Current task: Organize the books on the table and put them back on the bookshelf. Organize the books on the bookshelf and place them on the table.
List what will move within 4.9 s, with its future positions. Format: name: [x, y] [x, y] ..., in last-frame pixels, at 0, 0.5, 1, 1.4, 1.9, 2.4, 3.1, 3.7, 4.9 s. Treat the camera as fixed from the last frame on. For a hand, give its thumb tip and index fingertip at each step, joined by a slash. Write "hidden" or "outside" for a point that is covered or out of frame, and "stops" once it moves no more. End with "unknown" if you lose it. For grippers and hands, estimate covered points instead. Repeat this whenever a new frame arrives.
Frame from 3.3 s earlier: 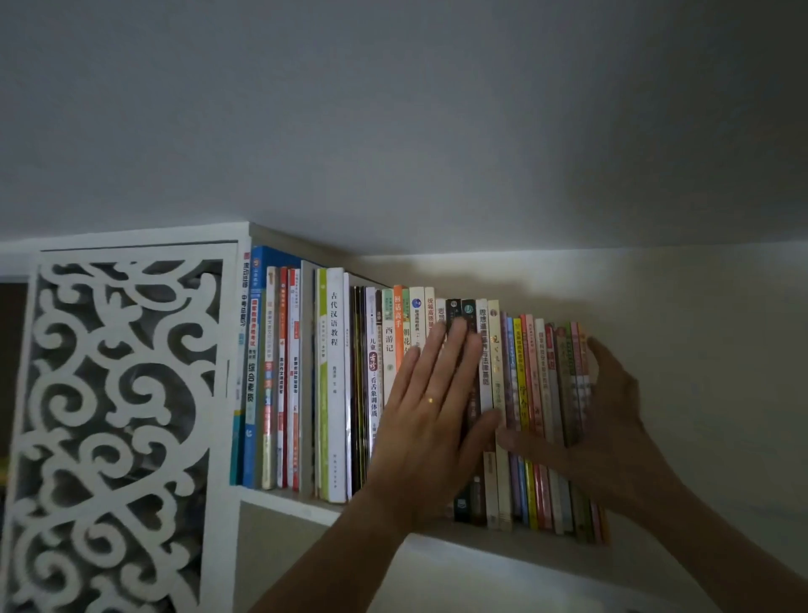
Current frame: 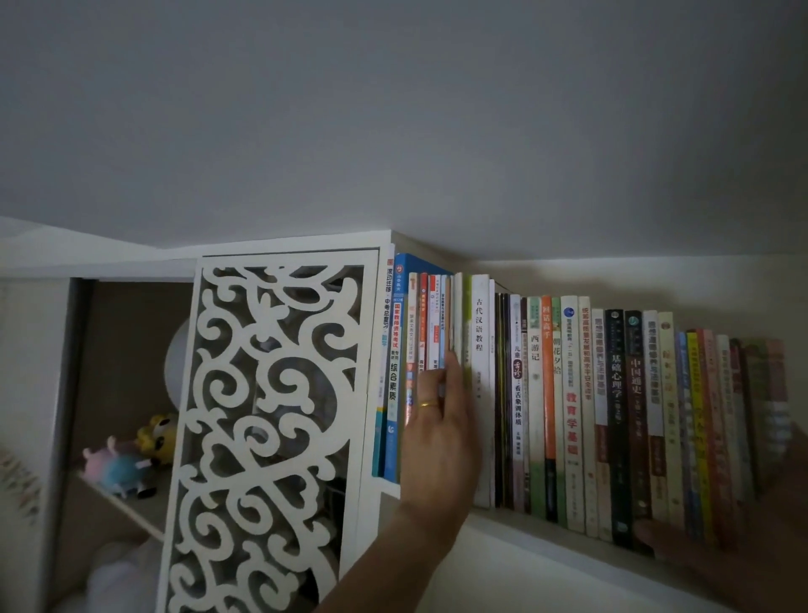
row of upright books: hidden hidden hidden [557, 403] [556, 405] [579, 406] [581, 406] [585, 476] [585, 476]

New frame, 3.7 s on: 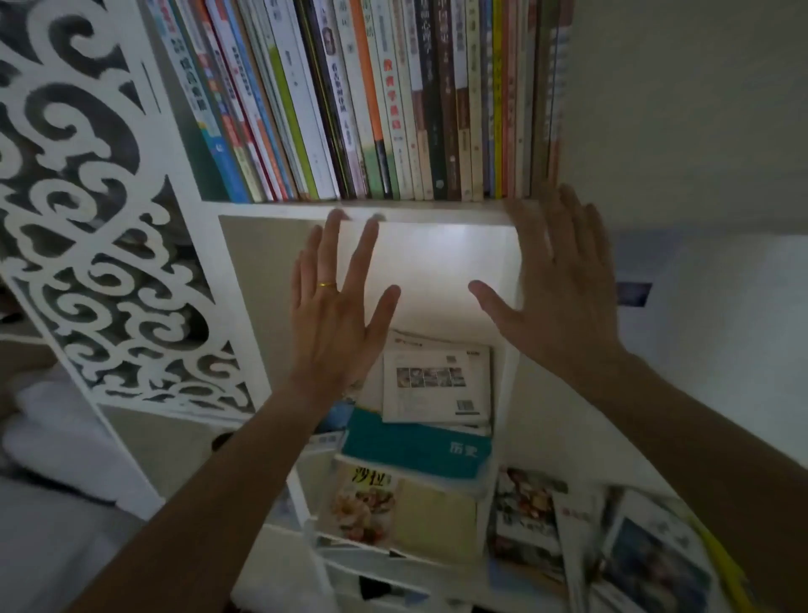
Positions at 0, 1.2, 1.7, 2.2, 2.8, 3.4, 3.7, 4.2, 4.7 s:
small picture books with red carp cover: [432, 386] [440, 370] [399, 316] [384, 366] [411, 355] [712, 528] outside outside outside
yellow English workbook: [730, 575] [730, 575] [730, 575] [730, 575] [730, 575] [730, 575] [730, 575] [730, 575] outside
left hand: [393, 286]/[368, 226] [366, 406]/[378, 390] [373, 364]/[376, 373] [359, 383]/[344, 342] [376, 374]/[371, 340] [675, 527]/[666, 504] outside outside outside
right hand: [475, 280]/[521, 204] [455, 404]/[442, 381] [420, 337]/[420, 360] [405, 376]/[421, 373] [422, 369]/[432, 348] [792, 594]/[803, 569] outside outside outside

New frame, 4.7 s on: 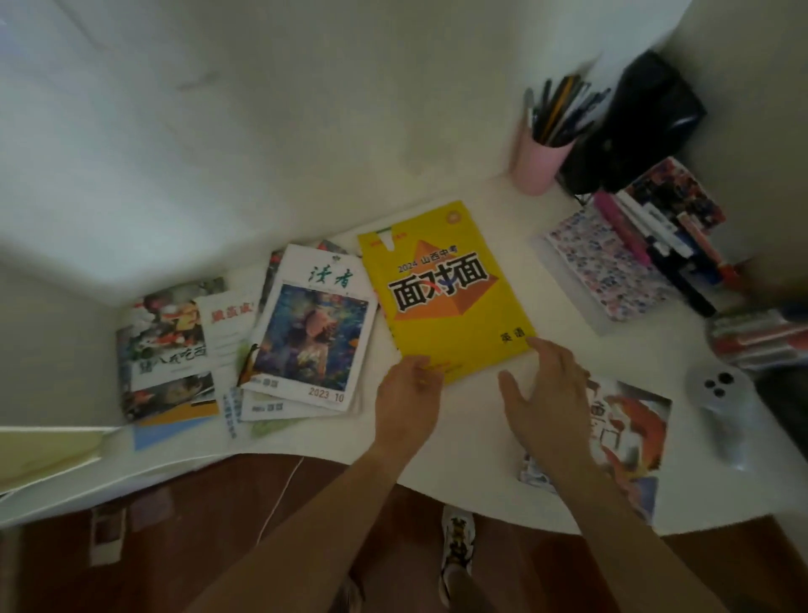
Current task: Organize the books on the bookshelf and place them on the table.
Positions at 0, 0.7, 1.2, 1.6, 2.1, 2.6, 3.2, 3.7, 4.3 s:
yellow English workbook: [446, 291] [412, 265] [57, 264] hidden hidden hidden hidden hidden hidden
left hand: [437, 368]/[430, 360] [414, 307]/[401, 285] outside unknown
right hand: [506, 372]/[529, 342] [486, 317]/[521, 300] [174, 168]/[192, 120] unknown

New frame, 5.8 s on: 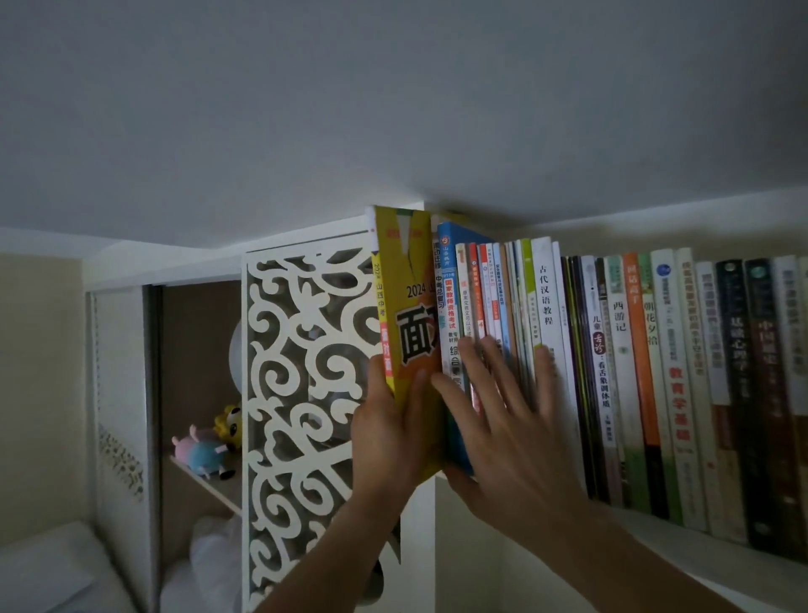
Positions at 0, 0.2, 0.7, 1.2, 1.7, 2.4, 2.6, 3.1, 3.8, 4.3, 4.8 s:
yellow English workbook: [408, 348] [402, 342] [423, 333] [441, 256] [429, 315] [379, 244] stops
white and teal history workbook: outside outside outside outside outside outside outside outside outside [326, 600] [301, 420]
left hand: [422, 373]/[402, 344] [412, 363]/[387, 334] [425, 341]/[407, 297] [464, 332]/[418, 283] [467, 405]/[453, 362] outside/[511, 598] outside outside outside [282, 603]/[237, 546] [277, 460]/[237, 410]
right hand: [444, 457]/[448, 370] [442, 435]/[458, 353] [437, 363]/[459, 288] [475, 364]/[483, 302] [472, 390]/[478, 325] outside outside outside outside [462, 408]/[461, 372] [439, 378]/[445, 303]

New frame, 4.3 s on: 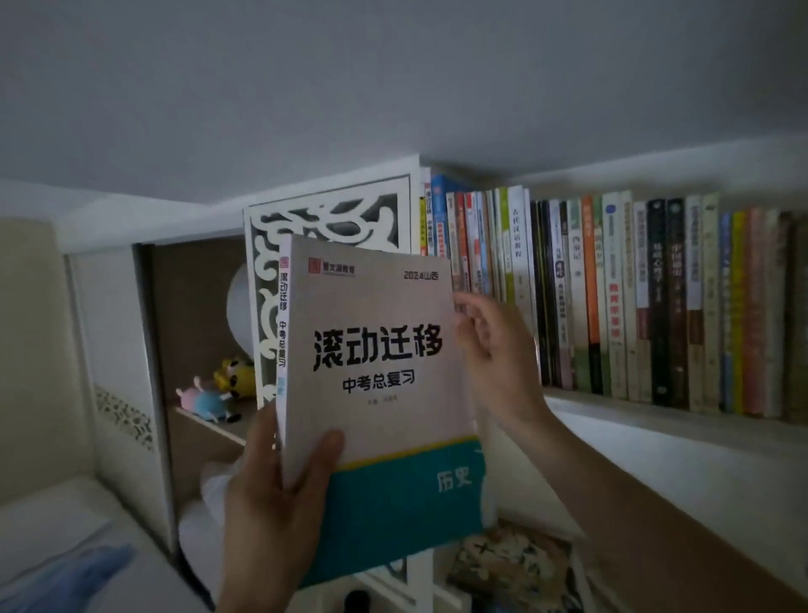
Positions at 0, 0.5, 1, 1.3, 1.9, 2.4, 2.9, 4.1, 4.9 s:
white and teal history workbook: [383, 404] [357, 308] [361, 303] [351, 314] [347, 311] [348, 322] [340, 324] [398, 273] [406, 267]
left hand: [341, 435]/[310, 397] [323, 354]/[290, 319] [328, 345]/[302, 304] [314, 347]/[290, 301] [305, 330]/[294, 290] [306, 349]/[301, 308] [300, 335]/[296, 292] [368, 296]/[351, 265] [392, 301]/[365, 272]
right hand: [455, 318]/[454, 294] [434, 305]/[439, 245] [442, 301]/[448, 263] [441, 309]/[454, 257] [432, 265]/[436, 205] [442, 262]/[436, 239] [437, 260]/[437, 244] [439, 201]/[435, 168] [444, 375]/[451, 329]

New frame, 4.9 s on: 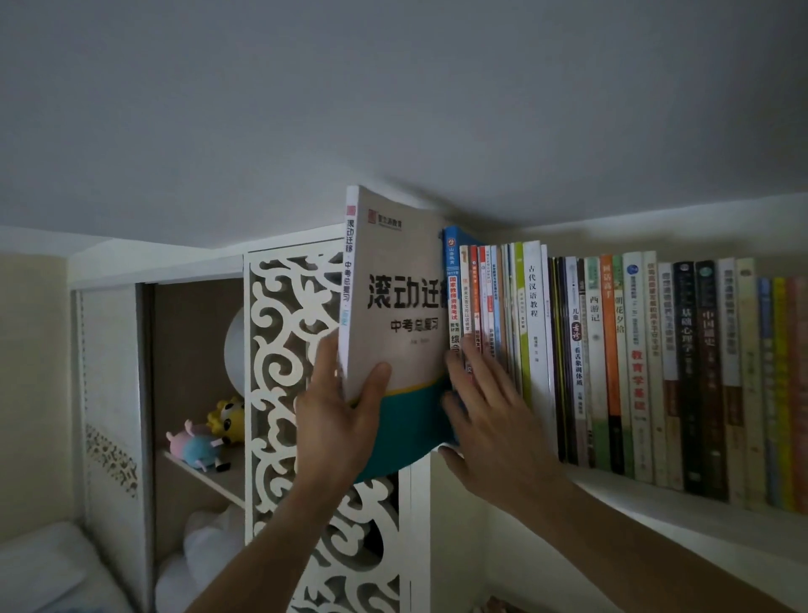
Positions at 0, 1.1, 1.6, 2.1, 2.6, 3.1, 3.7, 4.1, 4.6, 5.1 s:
white and teal history workbook: [398, 335] [417, 328] [455, 351] [447, 353] [440, 337] [406, 346] [387, 348] [411, 380] [371, 427] [408, 405]
row of upright books: [614, 364] [616, 364] [616, 364] [616, 364] [616, 364] [612, 349] [629, 358] stops
left hand: [385, 365]/[356, 332] [429, 386]/[437, 389] [443, 341]/[438, 315] [433, 339]/[456, 334] [458, 476]/[428, 377] [394, 439]/[363, 368] [360, 453]/[342, 386] [327, 441]/[356, 368] [264, 487]/[300, 424] [339, 445]/[364, 392]
right hand: [443, 443]/[451, 390] [403, 329]/[447, 256] [433, 334]/[476, 244] [428, 330]/[461, 245] [418, 342]/[440, 292] [444, 391]/[449, 368] [459, 422]/[470, 396] [469, 424]/[471, 392] stops

